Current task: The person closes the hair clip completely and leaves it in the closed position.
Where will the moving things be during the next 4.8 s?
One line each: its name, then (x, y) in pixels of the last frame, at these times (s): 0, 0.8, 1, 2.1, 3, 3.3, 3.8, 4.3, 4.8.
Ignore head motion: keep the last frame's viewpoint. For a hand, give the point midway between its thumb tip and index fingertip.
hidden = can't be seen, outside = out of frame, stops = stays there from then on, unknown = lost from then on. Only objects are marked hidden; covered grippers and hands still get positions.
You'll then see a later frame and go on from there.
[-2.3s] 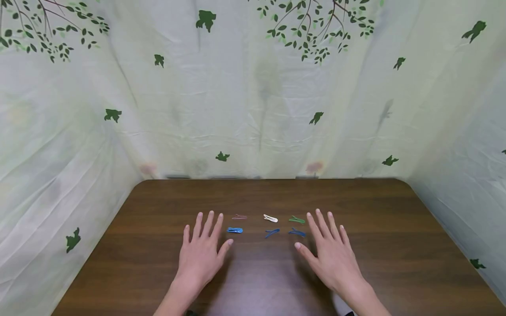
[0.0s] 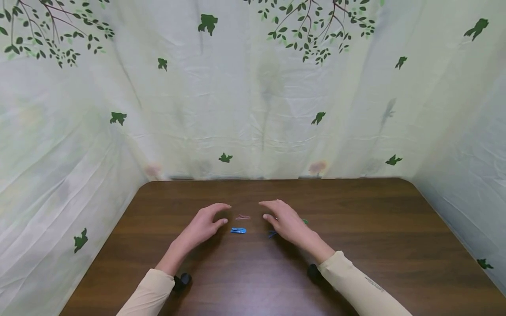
pink hair clip: (243, 217) (243, 217) (243, 217) (243, 218) (246, 214) (249, 212) (254, 208) (256, 209) (258, 212)
left hand: (222, 214) (226, 214) (226, 214) (227, 215) (226, 212) (228, 211) (230, 208) (233, 210) (237, 214)
right hand: (254, 210) (244, 211) (242, 212) (238, 217) (240, 213) (244, 210) (249, 208) (252, 209) (256, 213)

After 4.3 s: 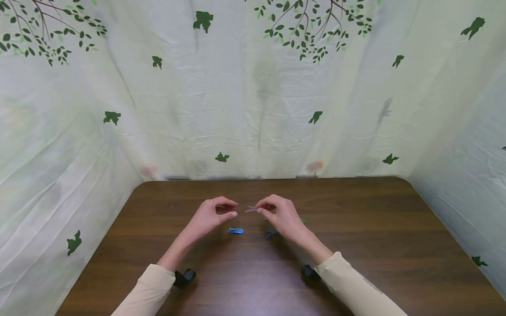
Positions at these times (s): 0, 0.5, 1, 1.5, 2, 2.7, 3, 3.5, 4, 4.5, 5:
pink hair clip: (253, 209) (255, 212) (261, 219) (263, 229) (262, 236) (262, 235) (262, 233) (261, 237) (261, 239) (261, 239) (258, 241)
left hand: (230, 210) (234, 214) (238, 222) (242, 231) (250, 239) (252, 237) (251, 235) (251, 240) (251, 242) (249, 240) (246, 243)
right hand: (250, 209) (253, 213) (258, 221) (261, 229) (261, 237) (260, 236) (259, 234) (259, 238) (258, 237) (257, 237) (254, 244)

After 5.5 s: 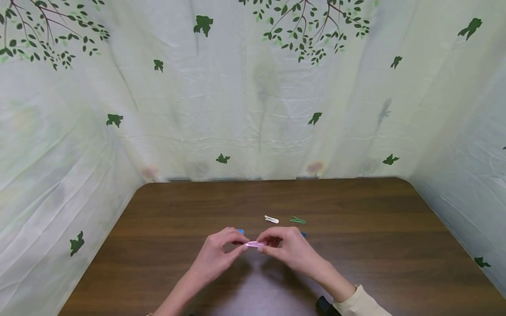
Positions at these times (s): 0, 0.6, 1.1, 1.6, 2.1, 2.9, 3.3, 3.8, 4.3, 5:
pink hair clip: (254, 245) (247, 250) (244, 252) stops
left hand: (241, 246) (234, 251) (232, 254) (230, 255) (230, 255) (230, 257) (225, 248) (219, 235) stops
right hand: (250, 248) (244, 253) (241, 254) (240, 256) (240, 256) (241, 256) (240, 249) (237, 236) (234, 231) (231, 232)

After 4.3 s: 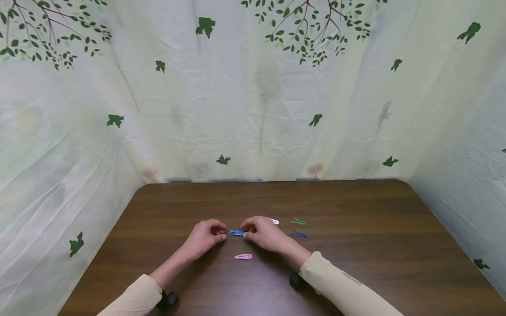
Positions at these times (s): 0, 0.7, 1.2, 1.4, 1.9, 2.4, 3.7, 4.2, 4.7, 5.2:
light blue hair clip: (236, 233) (236, 233) (237, 235) (237, 236) (241, 234) (245, 232) (263, 236) (267, 241) (267, 248) (270, 249)
left hand: (219, 233) (219, 233) (219, 234) (218, 234) (216, 235) (220, 233) (241, 237) (252, 242) (255, 250) (257, 250)
right hand: (235, 232) (232, 233) (233, 235) (233, 236) (237, 234) (241, 232) (260, 237) (265, 243) (265, 249) (266, 250)

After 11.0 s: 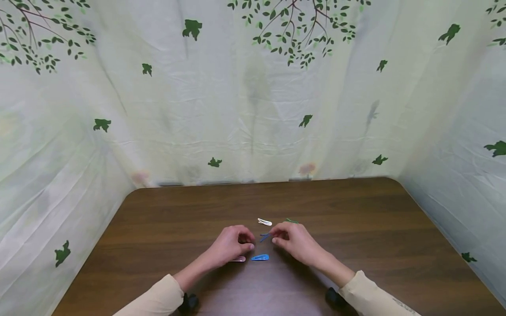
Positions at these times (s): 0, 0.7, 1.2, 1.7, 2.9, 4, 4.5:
left hand: (247, 244) (247, 237) (247, 238) (246, 238) (249, 229) (257, 233) (258, 233)
right hand: (264, 238) (261, 233) (260, 235) (260, 234) (266, 226) (262, 232) (265, 232)

